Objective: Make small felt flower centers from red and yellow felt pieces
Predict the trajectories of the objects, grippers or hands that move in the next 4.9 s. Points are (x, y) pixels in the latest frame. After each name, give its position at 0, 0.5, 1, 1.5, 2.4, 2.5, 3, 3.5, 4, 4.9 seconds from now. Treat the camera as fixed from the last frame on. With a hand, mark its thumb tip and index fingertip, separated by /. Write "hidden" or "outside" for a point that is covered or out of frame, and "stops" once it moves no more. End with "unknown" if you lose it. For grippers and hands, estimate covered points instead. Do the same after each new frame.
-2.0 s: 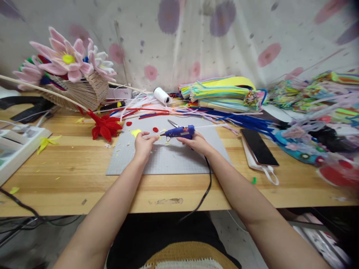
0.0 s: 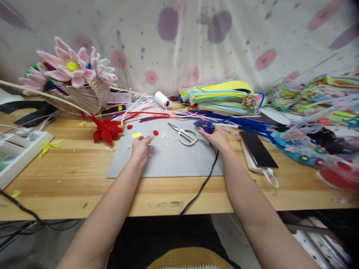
tiny yellow felt flower center: (154, 136) (154, 138) (156, 137) (156, 137) (151, 135) (150, 136) (156, 140) (163, 138) (152, 138) (157, 136)
left hand: (155, 136)/(144, 136) (155, 138)/(143, 136) (158, 134)/(152, 136) (158, 137)/(146, 135) (152, 133)/(146, 134) (152, 135)/(145, 133) (154, 140)/(156, 132) (159, 143)/(165, 139) (152, 137)/(147, 132) (159, 136)/(153, 132)
right hand: (200, 131)/(209, 130) (157, 145)/(162, 135) (156, 141)/(159, 134) (158, 147)/(158, 137) (157, 142)/(160, 135) (157, 143)/(160, 135) (159, 145)/(160, 138) (163, 144)/(166, 134) (173, 136)/(171, 130) (164, 136)/(170, 129)

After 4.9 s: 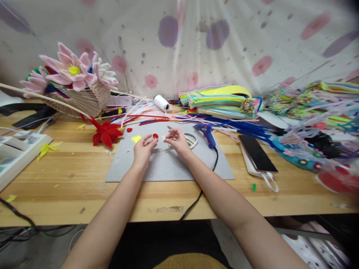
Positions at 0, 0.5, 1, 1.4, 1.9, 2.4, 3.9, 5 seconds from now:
tiny yellow felt flower center: (157, 139) (160, 140) (157, 140) (161, 143) (162, 142) (163, 142) (158, 142) (168, 148)
left hand: (159, 140)/(153, 135) (161, 141)/(153, 134) (157, 139)/(150, 134) (165, 147)/(159, 136) (166, 143)/(164, 143) (165, 144)/(165, 145) (161, 142)/(159, 143) (168, 149)/(167, 150)
right hand: (164, 140)/(170, 132) (159, 141)/(166, 135) (166, 136)/(171, 133) (161, 142)/(164, 135) (162, 140)/(166, 135) (162, 141)/(166, 136) (169, 147)/(164, 141) (171, 145)/(169, 139)

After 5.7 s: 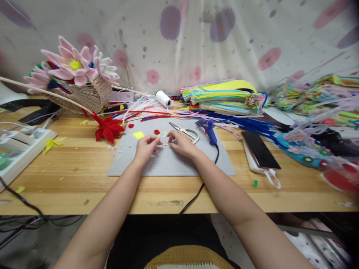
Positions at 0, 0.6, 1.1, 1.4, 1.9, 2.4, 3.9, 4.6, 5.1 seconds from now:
blue hot glue gun: (208, 128) (208, 128) (208, 128) (208, 128) (208, 128) (208, 128) (206, 126) (179, 136) (179, 136)
left hand: (162, 138)/(160, 139) (159, 137)/(157, 137) (158, 138)/(157, 137) (161, 139)/(161, 138) (167, 142)/(166, 142) (167, 142)/(166, 143) (160, 138)/(158, 139) stops
right hand: (172, 144)/(166, 137) (169, 142)/(164, 133) (169, 144)/(163, 136) (167, 143)/(164, 133) (165, 139)/(168, 129) (164, 137)/(168, 129) (203, 131)/(206, 129) (174, 142)/(177, 144) (174, 142)/(176, 143)

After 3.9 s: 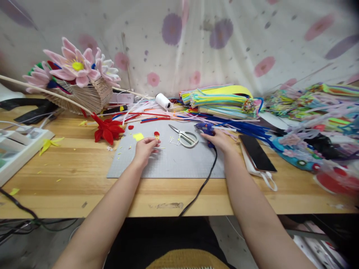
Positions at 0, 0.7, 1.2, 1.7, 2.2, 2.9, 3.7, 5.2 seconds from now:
blue hot glue gun: (206, 129) (179, 138) (179, 138) (179, 138) (179, 138) (180, 137) (180, 137) (205, 128)
right hand: (202, 134)/(205, 132) (175, 144)/(177, 146) (174, 144)/(176, 145) (175, 144)/(175, 144) (175, 143)/(176, 144) (175, 143)/(176, 145) (175, 143)/(176, 144) (200, 133)/(205, 133)

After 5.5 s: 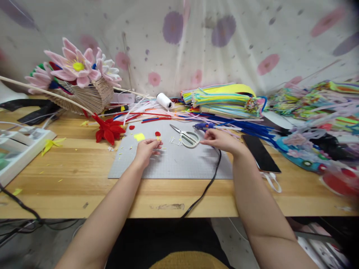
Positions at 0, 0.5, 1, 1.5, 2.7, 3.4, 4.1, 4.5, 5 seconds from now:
left hand: (162, 141)/(161, 142) (164, 142)/(163, 144) (164, 143)/(163, 145) (165, 143)/(163, 146) (165, 143)/(162, 144) (154, 138)/(153, 140) (164, 145)/(163, 146) (166, 143)/(164, 145) (167, 145)/(165, 145)
right hand: (199, 142)/(206, 140) (164, 142)/(165, 134) (164, 144)/(165, 135) (165, 143)/(165, 135) (165, 133)/(166, 133) (166, 149)/(165, 146) (165, 144)/(166, 138) (165, 139)/(167, 135) (163, 141)/(167, 134)

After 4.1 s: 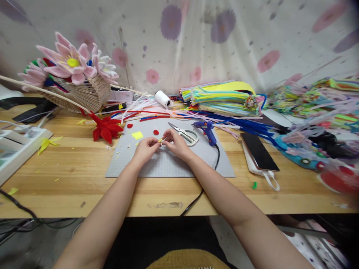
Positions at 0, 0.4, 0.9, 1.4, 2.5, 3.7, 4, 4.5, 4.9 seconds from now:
white-handled scissors: (185, 134) (185, 134) (185, 134) (185, 134) (185, 134) (184, 131) (185, 126) (182, 123) (180, 124)
tiny yellow felt flower center: (160, 140) (161, 139) (162, 140) (162, 141) (162, 141) (173, 131) (171, 125) stops
left hand: (162, 143)/(161, 145) (164, 142)/(162, 143) (165, 144)/(163, 144) (166, 144)/(163, 145) (167, 143)/(164, 145) (180, 132)/(177, 134) (174, 127)/(173, 127) (175, 128)/(174, 128) (172, 129)/(173, 127)
right hand: (163, 142)/(164, 137) (163, 138)/(165, 133) (161, 140)/(165, 132) (161, 138)/(165, 132) (160, 139)/(164, 132) (185, 134)/(187, 133) (184, 131)/(186, 129) (182, 129)/(183, 126) (181, 130)/(181, 126)

